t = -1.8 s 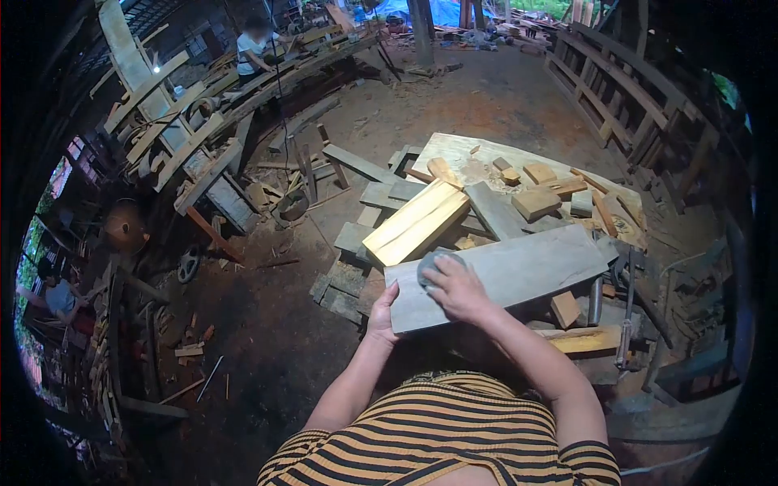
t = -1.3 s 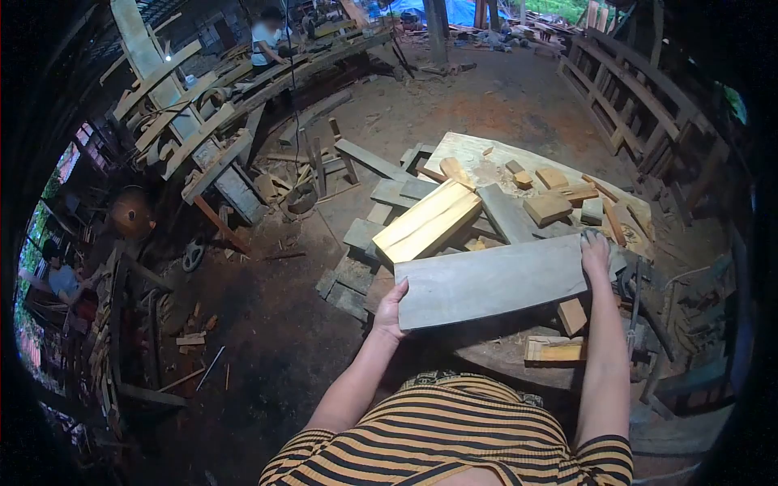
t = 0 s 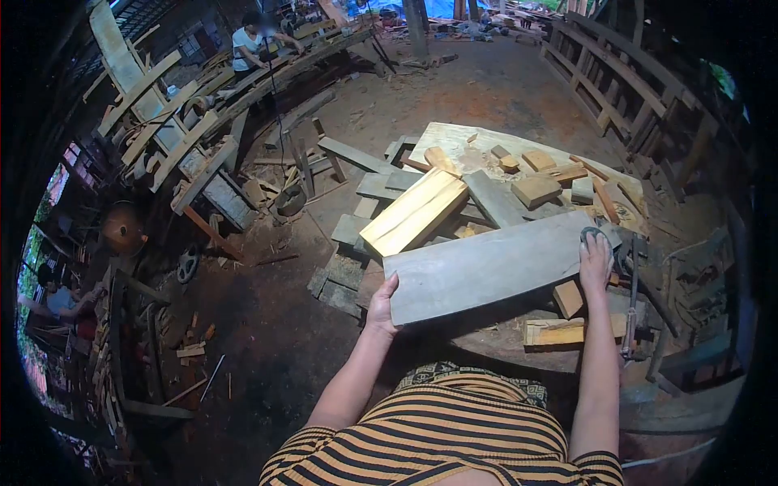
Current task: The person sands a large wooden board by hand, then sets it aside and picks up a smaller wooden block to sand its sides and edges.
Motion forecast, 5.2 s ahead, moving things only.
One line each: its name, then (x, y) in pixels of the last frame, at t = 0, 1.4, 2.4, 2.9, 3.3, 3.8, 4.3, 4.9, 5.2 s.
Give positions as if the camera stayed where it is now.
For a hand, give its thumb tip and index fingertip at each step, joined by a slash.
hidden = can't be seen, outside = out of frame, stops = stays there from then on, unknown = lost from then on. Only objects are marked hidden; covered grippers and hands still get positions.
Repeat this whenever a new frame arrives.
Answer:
round dark sanding disc: (593, 239) (543, 251) (496, 264) (538, 242) (468, 252) (583, 221) (434, 297) (504, 278) (490, 294)
right hand: (583, 248)/(590, 236) (532, 268)/(535, 250) (483, 283)/(486, 260) (530, 257)/(526, 241) (459, 264)/(458, 257) (572, 221)/(574, 211) (420, 318)/(419, 300) (493, 292)/(490, 287) (478, 321)/(476, 302)

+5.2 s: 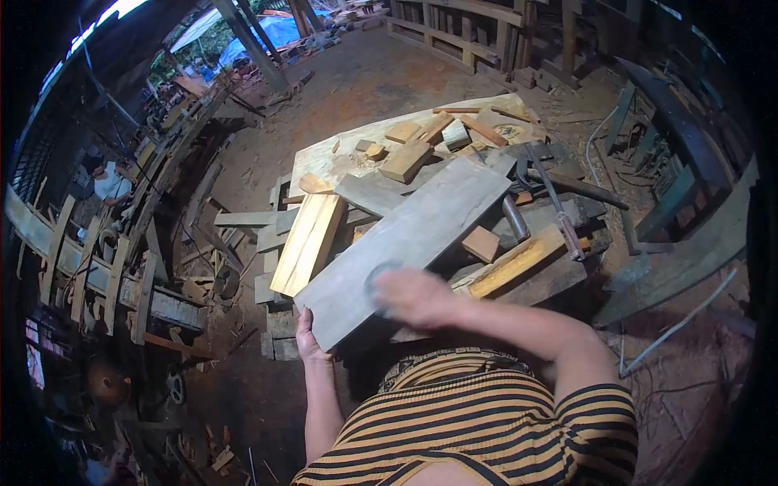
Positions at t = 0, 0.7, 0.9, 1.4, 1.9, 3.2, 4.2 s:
round dark sanding disc: (389, 286) (384, 261) (473, 167) (337, 274) (461, 174) (442, 222) (454, 172)
left hand: (303, 309)/(315, 296) (305, 311)/(317, 298) (306, 311)/(317, 298) (314, 321)/(317, 302) (318, 320)/(318, 300) (307, 310)/(318, 299) (306, 310)/(317, 298)
right hand: (392, 315)/(379, 299) (386, 286)/(380, 276) (465, 170)/(466, 159) (334, 297)/(328, 291) (451, 178)/(449, 174) (440, 241)/(436, 233) (445, 177)/(443, 171)

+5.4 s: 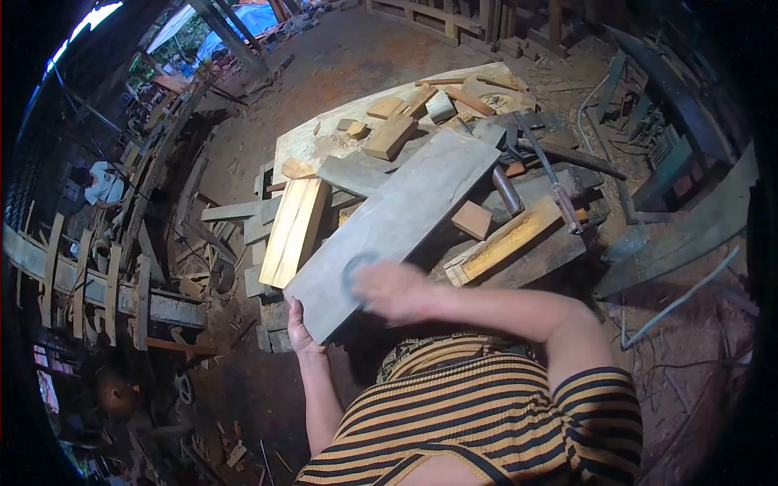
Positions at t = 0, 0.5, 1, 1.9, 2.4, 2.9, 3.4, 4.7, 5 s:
round dark sanding disc: (365, 276) (381, 245) (454, 138) (431, 162) (420, 211) (354, 302) (466, 161) (411, 166) (407, 182)
right hand: (373, 311)/(362, 295) (383, 263)/(379, 262) (441, 151)/(437, 141) (426, 175)/(423, 163) (425, 237)/(414, 218) (365, 325)/(347, 308) (459, 175)/(459, 159) (408, 180)/(403, 173) (400, 190)/(395, 188)

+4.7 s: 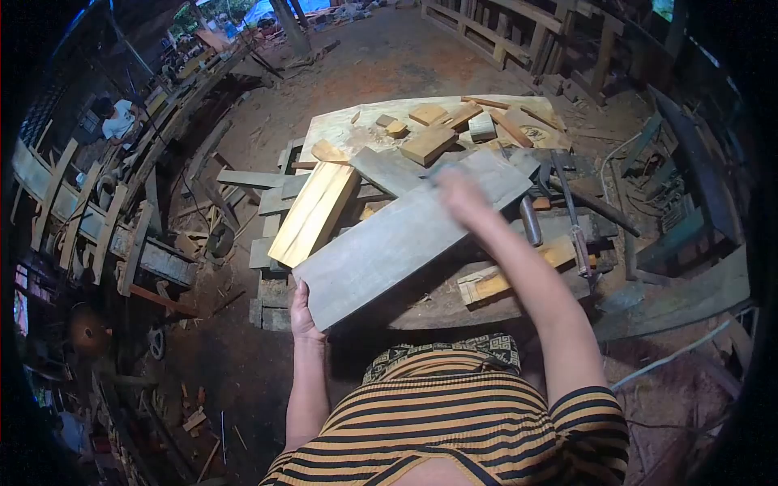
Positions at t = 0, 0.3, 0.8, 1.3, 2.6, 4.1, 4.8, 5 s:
large grey wooden board: (412, 234) (415, 233) (416, 233) (418, 232) (417, 219) (390, 223) stops
round dark sanding disc: (449, 177) (442, 191) (482, 202) (366, 287) (538, 186) (340, 279) (311, 276) (344, 225)
left hand: (300, 281)/(316, 271) (300, 281)/(316, 269) (300, 281)/(317, 269) (301, 280)/(318, 269) (318, 280)/(317, 257) (281, 276)/(295, 267) (269, 286)/(292, 268) (276, 283)/(296, 269)
right hand: (443, 190)/(438, 182) (434, 198)/(429, 194) (476, 218)/(473, 209) (366, 312)/(356, 297) (536, 184)/(537, 174) (341, 307)/(326, 292) (313, 301)/(304, 290) (343, 255)/(332, 244)

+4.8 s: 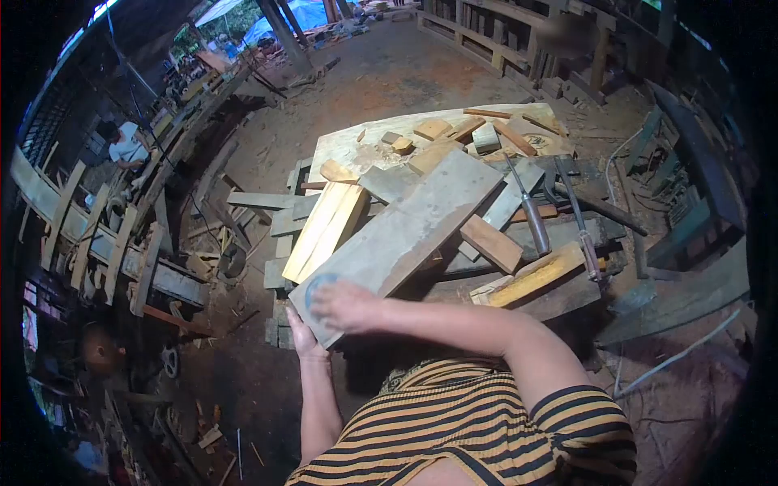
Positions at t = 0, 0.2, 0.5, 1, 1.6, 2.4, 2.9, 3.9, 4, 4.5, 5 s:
large grey wooden board: (400, 238) (399, 239) (404, 235) (406, 235) (383, 236) (292, 184) (301, 196) (301, 203) stops
round dark sanding disc: (326, 295) (356, 245) (468, 164) (363, 288) (496, 207) (466, 226) (464, 225) (473, 220) (473, 220) (472, 222) (519, 205)
thick yellow wooden block: (326, 230) (326, 230) (326, 230) (326, 230) (326, 230) (326, 230) (326, 230) (340, 244) (341, 245) (326, 225) (355, 218)
left hand: (285, 306)/(307, 288) (292, 303)/(311, 288) (296, 302)/(311, 290) (294, 302)/(309, 288) (289, 295)/(293, 282) (242, 219)/(252, 216) (261, 241)/(268, 244) (353, 299)/(300, 271) (352, 301)/(299, 276) (314, 252)/(273, 235) (301, 240)/(265, 207)
right hand: (329, 320)/(320, 309) (357, 274)/(345, 264) (459, 170)/(459, 162) (365, 314)/(359, 305) (498, 214)/(497, 197) (456, 243)/(456, 224) (458, 247)/(455, 222) (465, 239)/(466, 216) (465, 239)/(467, 217) (464, 242)/(466, 216) (524, 199)/(517, 198)

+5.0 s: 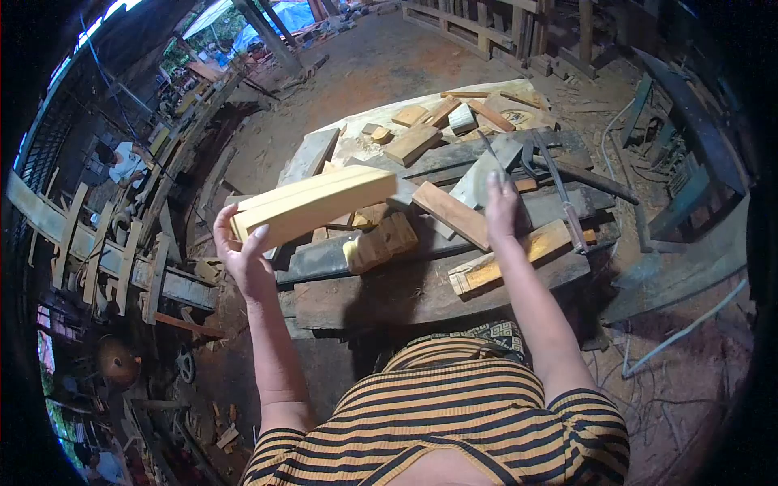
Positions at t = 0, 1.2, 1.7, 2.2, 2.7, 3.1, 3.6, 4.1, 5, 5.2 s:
round dark sanding disc: (489, 180) (431, 191) (375, 219) (361, 258) (394, 246) (456, 174) (447, 172) (436, 209) (357, 238) (412, 188)
thick yellow wooden block: (315, 207) (404, 227) (404, 227) (406, 226) (409, 226) (405, 230) (404, 232) (411, 225) (415, 220) (411, 225)
left hand: (264, 229)/(234, 204) (397, 279)/(322, 229) (399, 281)/(314, 238) (402, 282)/(314, 240) (400, 281)/(321, 236) stops
right hand: (492, 173)/(488, 174) (423, 202)/(419, 193) (374, 237)/(365, 224) (362, 284)/(348, 261) (391, 274)/(378, 250) (446, 182)/(443, 169) (439, 177)/(436, 165) (429, 229)/(420, 212) (353, 264)/(341, 243) (403, 202)/(396, 190)

